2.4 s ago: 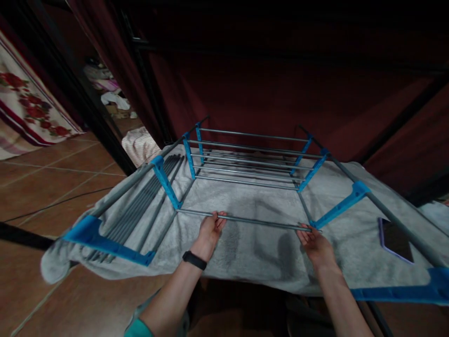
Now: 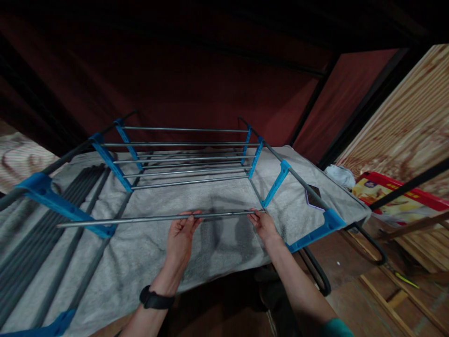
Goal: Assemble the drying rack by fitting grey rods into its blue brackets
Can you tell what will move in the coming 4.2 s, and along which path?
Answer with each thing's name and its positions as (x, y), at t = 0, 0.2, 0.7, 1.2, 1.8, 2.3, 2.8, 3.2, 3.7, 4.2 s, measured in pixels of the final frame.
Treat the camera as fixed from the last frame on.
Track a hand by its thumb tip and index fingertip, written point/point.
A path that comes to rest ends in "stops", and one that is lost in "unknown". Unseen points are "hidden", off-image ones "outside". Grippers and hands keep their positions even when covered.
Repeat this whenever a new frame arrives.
grey metal rod: (182, 217) (167, 214) (155, 195) (141, 174) (188, 216) (185, 223) (192, 225) (202, 223) stops
left hand: (194, 217)/(190, 216) (202, 215)/(200, 212) (195, 210)/(196, 204) (172, 210)/(177, 207) (173, 224)/(178, 219) (170, 231)/(178, 228) (169, 237)/(184, 227) (181, 233)/(189, 229) (184, 231)/(189, 230) (186, 231)/(190, 230)
right hand: (253, 210)/(261, 210) (249, 213)/(256, 211) (230, 221)/(230, 219) (239, 207)/(243, 212) (244, 205)/(248, 212) (249, 208)/(249, 208) (250, 209)/(253, 210) (252, 213)/(254, 212) stops

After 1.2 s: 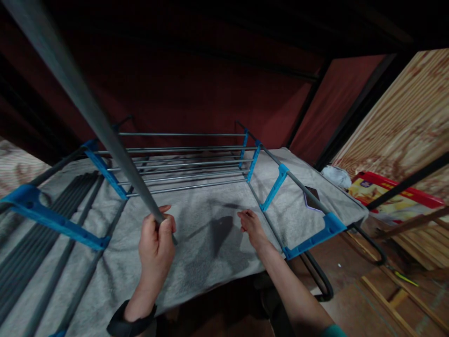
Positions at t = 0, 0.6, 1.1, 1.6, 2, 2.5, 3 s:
grey metal rod: (137, 183) (186, 223) (183, 231) (191, 232) (201, 230) stops
left hand: (169, 219)/(174, 216) (171, 233)/(176, 227) (167, 239)/(176, 236) (166, 246)/(182, 234) (179, 241)/(187, 236) (182, 239)/(187, 237) (184, 239)/(188, 237)
right hand: (238, 213)/(242, 217) (243, 210)/(248, 217) (248, 213)/(249, 212) (249, 213)/(252, 214) (251, 217)/(253, 216) stops

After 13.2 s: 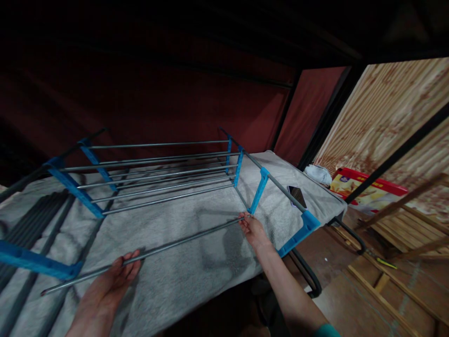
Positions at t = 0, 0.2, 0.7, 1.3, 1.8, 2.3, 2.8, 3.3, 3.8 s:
grey metal rod: (168, 246) (168, 244) (169, 244) (155, 241) (148, 240) (151, 244) (133, 250) (179, 235) (168, 249)
right hand: (242, 216)/(247, 215) (240, 216)/(246, 215) (240, 214)/(245, 218) (236, 223)/(242, 219) (224, 231)/(227, 230) (242, 236)/(239, 231) (229, 240)/(225, 233) (226, 229)/(223, 224) (234, 220)/(235, 219)

